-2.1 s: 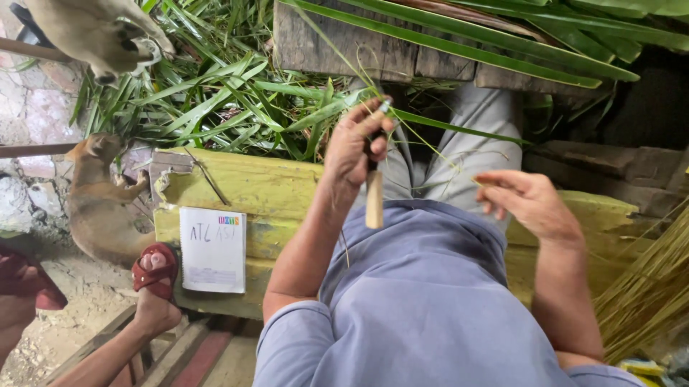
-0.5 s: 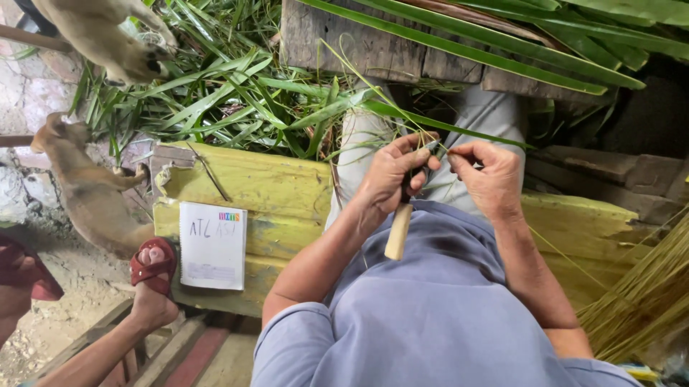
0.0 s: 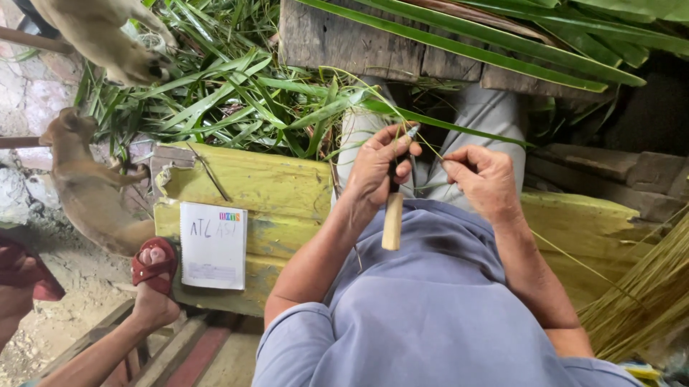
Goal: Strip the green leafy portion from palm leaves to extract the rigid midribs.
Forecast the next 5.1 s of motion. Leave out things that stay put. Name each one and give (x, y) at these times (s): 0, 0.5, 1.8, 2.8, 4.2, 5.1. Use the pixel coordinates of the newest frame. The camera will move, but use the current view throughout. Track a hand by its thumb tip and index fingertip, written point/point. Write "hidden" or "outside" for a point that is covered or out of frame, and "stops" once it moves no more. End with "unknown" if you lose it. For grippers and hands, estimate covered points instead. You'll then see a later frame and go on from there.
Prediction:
wooden-handled knife: (394, 191) (357, 164) (280, 134) (349, 166) (353, 184) (356, 160)
thin yellow palm midrib: (431, 148) (435, 159) (447, 153) (448, 152) (594, 94) (427, 150)
left hand: (405, 137)/(406, 127) (356, 105)/(354, 96) (272, 97)/(254, 64) (346, 99)/(348, 78) (368, 131)/(378, 108) (360, 111)/(367, 101)
right hand: (447, 166)/(445, 162) (459, 181)/(459, 173) (485, 187)/(482, 181) (481, 174)/(481, 169) outside (452, 163)/(443, 160)

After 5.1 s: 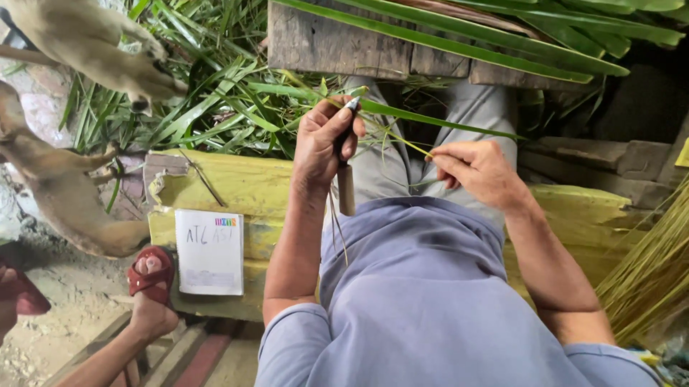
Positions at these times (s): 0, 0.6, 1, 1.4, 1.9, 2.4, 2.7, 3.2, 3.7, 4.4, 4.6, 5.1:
wooden-handled knife: (344, 161) (371, 183) (348, 166) (308, 146) (393, 202) (358, 168) (317, 134) (395, 203) (350, 165) (299, 130) (348, 164) (382, 177)
thin yellow palm midrib: (415, 147) (407, 139) (407, 150) (423, 139) (407, 129) (408, 139) (412, 151) (413, 126) (414, 152) (419, 155) (430, 123) (418, 140)
left hand: (345, 112)/(352, 102) (388, 136)/(394, 120) (351, 111)/(354, 96) (297, 95)/(298, 80) (411, 151)/(418, 134) (361, 112)/(365, 96) (296, 86)/(296, 71) (416, 153)/(423, 134) (351, 109)/(350, 95) (276, 90)/(269, 85) (346, 102)/(340, 91) (393, 124)/(395, 111)
right hand: (440, 158)/(431, 156) (426, 156)/(416, 151) (441, 178)/(431, 170) (465, 178)/(456, 170) (442, 161)/(441, 156) (444, 175)/(442, 167) (455, 181)/(450, 179) (453, 164)/(448, 161) (449, 181)/(445, 176) (461, 183)/(455, 179) (464, 166)/(458, 164) (453, 172)/(449, 170)

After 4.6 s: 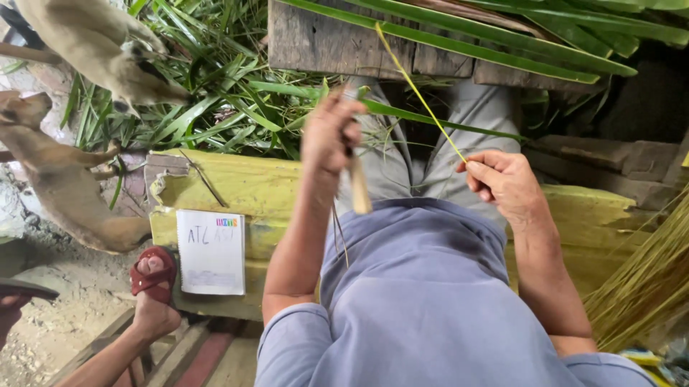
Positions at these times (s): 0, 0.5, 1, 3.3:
wooden-handled knife: (352, 161) (386, 175) (278, 141) (323, 122)
thin yellow palm midrib: (436, 120) (423, 138) (483, 166) hidden
left hand: (351, 99)/(345, 87) (398, 121)/(400, 108) (255, 90)/(256, 82) (327, 67)/(328, 61)
right hand: (470, 165)/(464, 163) (459, 171)/(454, 168) (525, 181)/(523, 182) (616, 209)/(644, 209)

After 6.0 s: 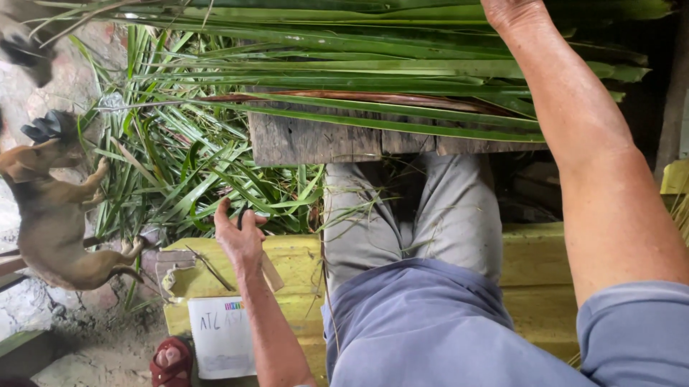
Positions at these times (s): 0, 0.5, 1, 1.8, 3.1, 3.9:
wooden-handled knife: (259, 253) (266, 247) (270, 245) (334, 269) (368, 278) (369, 282)
long green palm leaf: hidden hidden hidden (313, 210) (318, 190) (319, 190)
left hand: (248, 213)/(223, 199) (254, 209)/(233, 195) (258, 207)/(241, 192) (328, 219)/(329, 199) (370, 229)/(375, 217) (373, 232)/(379, 221)

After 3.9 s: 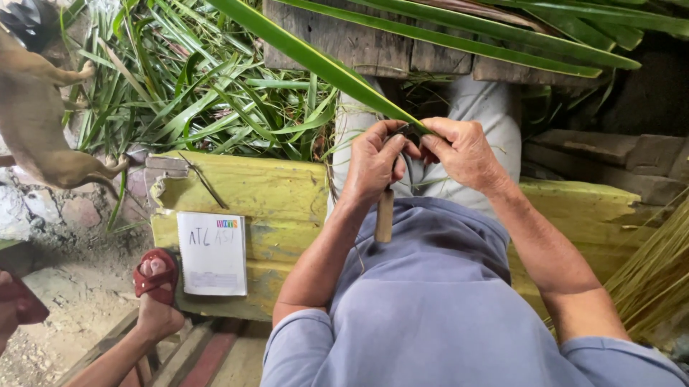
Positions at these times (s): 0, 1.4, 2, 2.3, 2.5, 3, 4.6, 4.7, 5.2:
wooden-handled knife: (386, 191) (381, 181) (301, 145) (349, 155) (361, 161) (357, 175) (265, 147) (266, 146) (295, 148)
long green palm leaf: (344, 82) (351, 92) (354, 110) (358, 103) (375, 107) (367, 116) hidden (481, 134) (433, 123)
left hand: (398, 137)/(406, 126) (398, 130)/(392, 125) (287, 97)/(284, 97) (336, 110)/(329, 111) (351, 116)/(343, 114) (360, 124)/(354, 97) (229, 129)/(233, 130) (229, 127)/(234, 128) (262, 110)/(260, 114)
right hand: (423, 138)/(412, 132) (433, 145)/(420, 136) (521, 183)/(510, 171) (457, 177)/(457, 134) (389, 138)/(388, 103) (416, 144)/(397, 135) unknown

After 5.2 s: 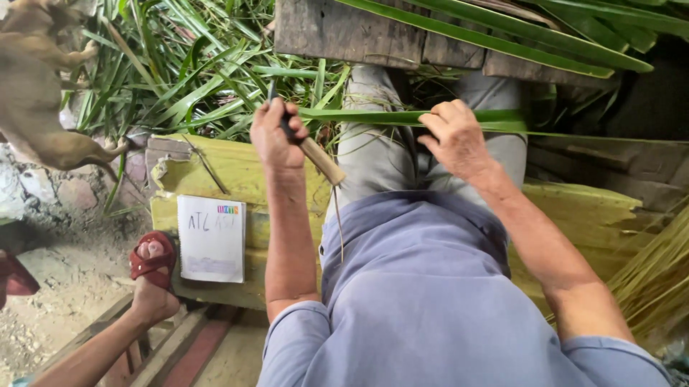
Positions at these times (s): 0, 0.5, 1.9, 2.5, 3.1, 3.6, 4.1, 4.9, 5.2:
wooden-handled knife: (304, 140) (385, 178) (370, 160) (370, 152) (341, 140) (301, 116) (396, 168) (344, 162) (390, 183)
long green palm leaf: (441, 119) (413, 101) (390, 96) (383, 106) (400, 127) (433, 147) (404, 119) (410, 98) (410, 111)
left hand: (272, 100)/(270, 104) (395, 135)/(391, 126) (377, 105)/(370, 88) (363, 102)/(356, 89) (332, 94)/(315, 80) (292, 87)/(257, 65) (390, 109)/(384, 104) (348, 113)/(351, 107) (410, 135)/(417, 116)
right hand: (419, 133)/(421, 119) (427, 122)/(425, 111) (420, 118)/(424, 132) (389, 132)/(391, 98) (422, 143)/(432, 143) (449, 162)/(457, 164) (425, 137)/(424, 135) (442, 130)/(430, 126) (437, 140)/(430, 135)

